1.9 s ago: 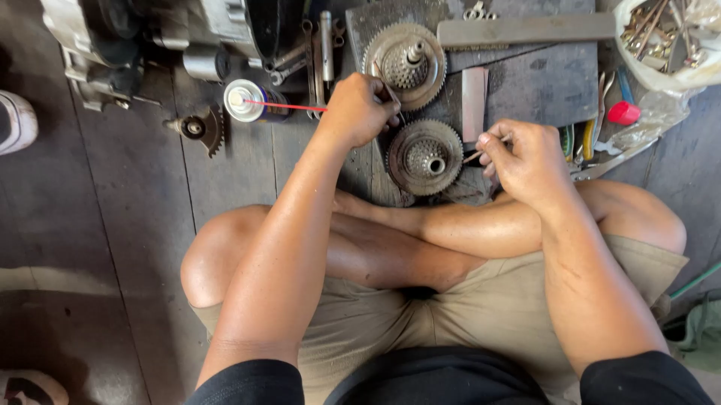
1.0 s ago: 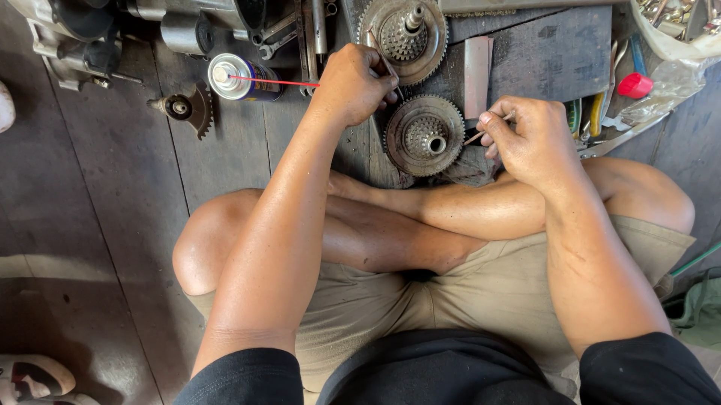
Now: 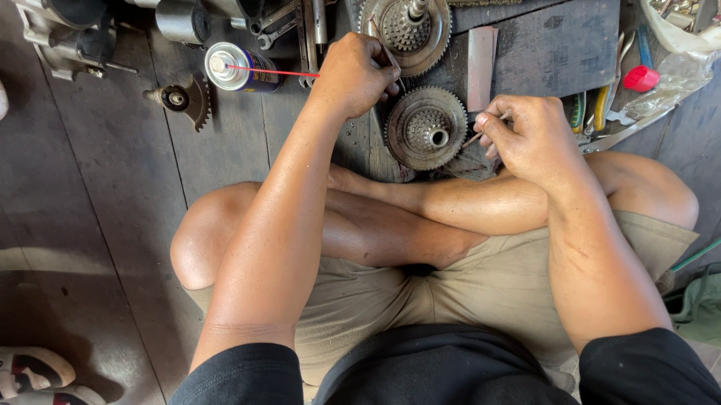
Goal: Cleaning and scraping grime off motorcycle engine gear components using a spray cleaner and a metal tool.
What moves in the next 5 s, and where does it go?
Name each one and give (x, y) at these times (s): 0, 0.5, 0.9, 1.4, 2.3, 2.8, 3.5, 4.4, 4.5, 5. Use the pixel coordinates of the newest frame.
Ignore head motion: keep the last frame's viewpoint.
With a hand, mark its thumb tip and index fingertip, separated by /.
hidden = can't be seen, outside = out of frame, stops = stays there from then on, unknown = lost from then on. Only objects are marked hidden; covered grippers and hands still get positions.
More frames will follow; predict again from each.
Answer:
long steel nail: (484, 132) (482, 134) (480, 137) (474, 143) (468, 148) (466, 150) (460, 152) (451, 159) stops
right hand: (482, 122)/(483, 133) (479, 126)/(480, 137) (477, 131)/(476, 139) (472, 139)/(473, 145) (465, 146)/(466, 151) (461, 148)/(464, 155) (455, 152)/(456, 155) (452, 161)/(447, 160) stops

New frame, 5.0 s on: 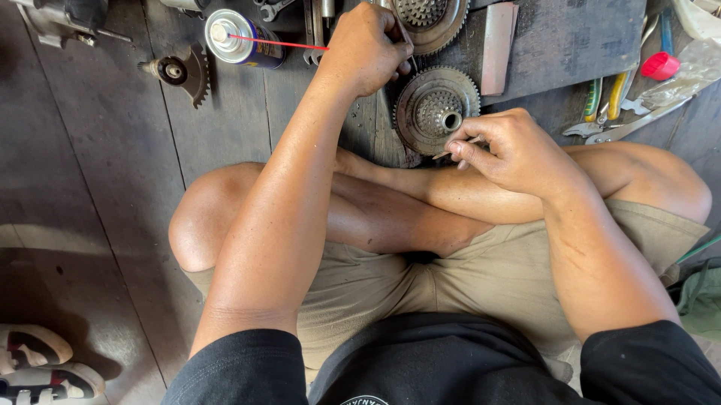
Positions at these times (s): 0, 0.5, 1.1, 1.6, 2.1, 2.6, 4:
long rusty nail: (404, 34) (405, 35) (405, 34) (407, 32) (408, 27) (412, 27) (422, 22)
long steel nail: (457, 147) (454, 149) (449, 149) (445, 150) (442, 148) (434, 147) (427, 142)
left hand: (400, 50)/(403, 51) (400, 50)/(404, 51) (402, 50)/(405, 53) (404, 46)/(409, 49) (406, 44)/(408, 50) (403, 40)/(409, 45) (412, 47)/(415, 36)
right hand: (459, 150)/(453, 148) (457, 152)/(449, 149) (452, 153)/(442, 148) (448, 154)/(435, 147) (446, 153)/(436, 147) (442, 154)/(433, 146) (431, 149)/(421, 140)

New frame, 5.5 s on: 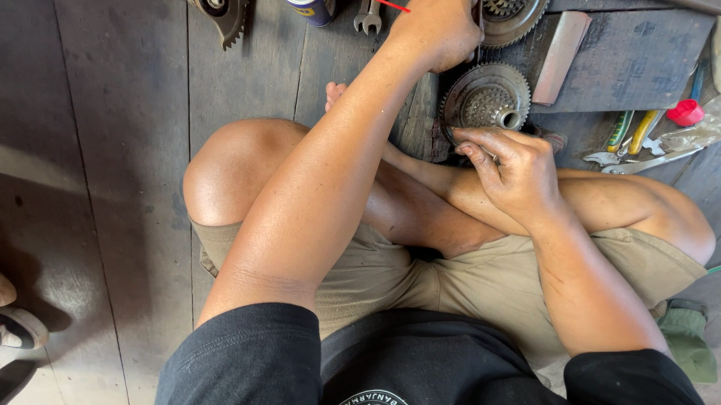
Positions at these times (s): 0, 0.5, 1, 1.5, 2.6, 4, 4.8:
long steel nail: (466, 138) (468, 138) (466, 134) (463, 128) (462, 116) (469, 103) (469, 103)
right hand: (467, 149)/(459, 131) (468, 148)/(460, 129) (469, 147)/(460, 126) (468, 145)/(460, 122) (470, 142)/(462, 115) (468, 136)/(467, 107) (467, 133)/(466, 105)

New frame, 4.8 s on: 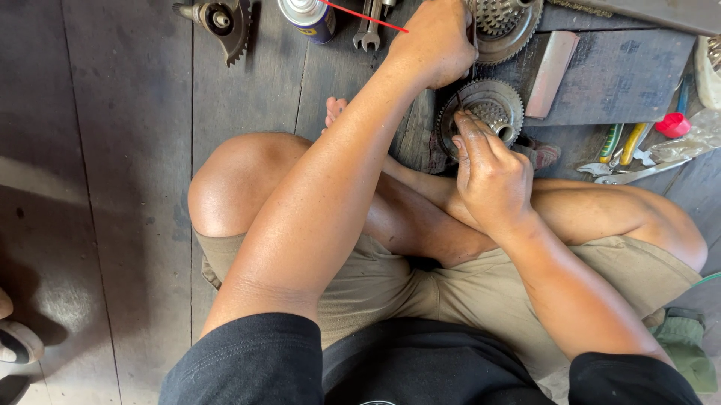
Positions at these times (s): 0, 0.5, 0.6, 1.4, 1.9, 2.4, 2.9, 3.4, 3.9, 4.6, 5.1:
long steel nail: (463, 113) (478, 102) (480, 95) (472, 101) (520, 84) (520, 96) (526, 93) (532, 92) (524, 84) (529, 76) (530, 70)
right hand: (461, 142)/(460, 115) (476, 128)/(476, 106) (478, 122)/(474, 99) (475, 123)/(466, 108) (524, 100)/(520, 81) (512, 92)/(508, 89) (523, 86)/(516, 85) (530, 84)/(521, 87) (526, 84)/(517, 77) (531, 78)/(523, 72) (534, 75)/(523, 62)

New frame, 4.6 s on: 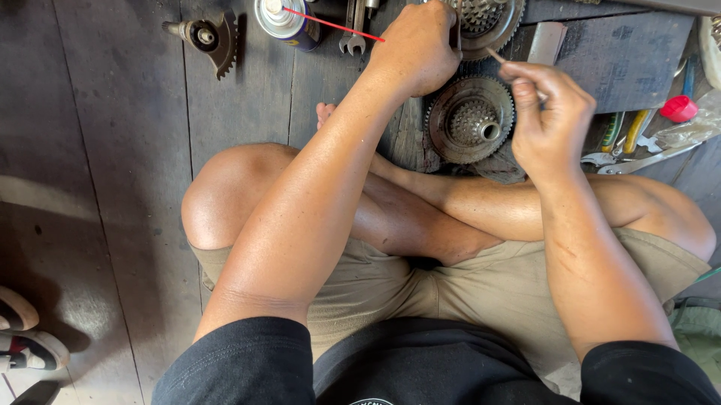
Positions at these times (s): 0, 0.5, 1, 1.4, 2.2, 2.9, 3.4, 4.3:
long rusty nail: (460, 29) (455, 32) (458, 32) (474, 27) (471, 37) (468, 37) (481, 30) hidden
long steel nail: (513, 71) (512, 64) (522, 86) (536, 87) (524, 90) (531, 88) (544, 120) hidden
left hand: (441, 54)/(444, 42) (440, 52)/(446, 32) (439, 51)/(446, 40) (459, 50)/(460, 35) (456, 68)/(457, 68) (454, 71)/(452, 67) (469, 58)/(473, 40) (467, 18)/(455, 35)
right hand: (514, 73)/(507, 66) (515, 70)/(505, 57) (519, 70)/(509, 88) (547, 72)/(522, 88) (521, 74)/(510, 89) (537, 66)/(520, 94) (515, 108)/(513, 100) (501, 148)/(504, 125)

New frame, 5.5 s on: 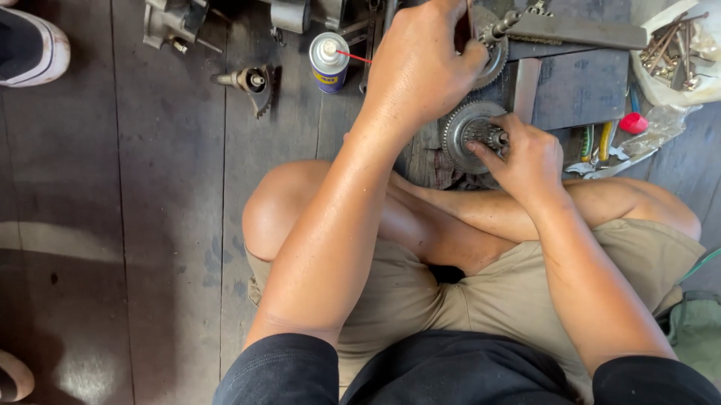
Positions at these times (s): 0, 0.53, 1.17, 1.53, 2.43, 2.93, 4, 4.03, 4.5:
gear cluster with hollow shaft: (478, 137) (480, 134) (610, 20) (611, 17) (614, 8) stops
long rusty nail: (471, 18) (468, 23) (478, 16) (475, 1) (504, 41) (498, 119) (541, 69) stops
long flat metal file: (572, 32) (572, 32) (572, 32) (572, 32) (588, 35) (598, 27) (587, 23) (588, 23) (641, 29)
left hand: (466, 53)/(465, 41) (467, 52)/(461, 45) (473, 53)/(470, 49) (471, 49)/(471, 41) (479, 89)/(477, 79) (477, 128)/(472, 125) (483, 67)/(490, 26) (483, 67)/(490, 25) (477, 62)/(483, 28)
right hand: (474, 145)/(497, 124) (466, 149)/(490, 119) (622, 3)/outside unknown

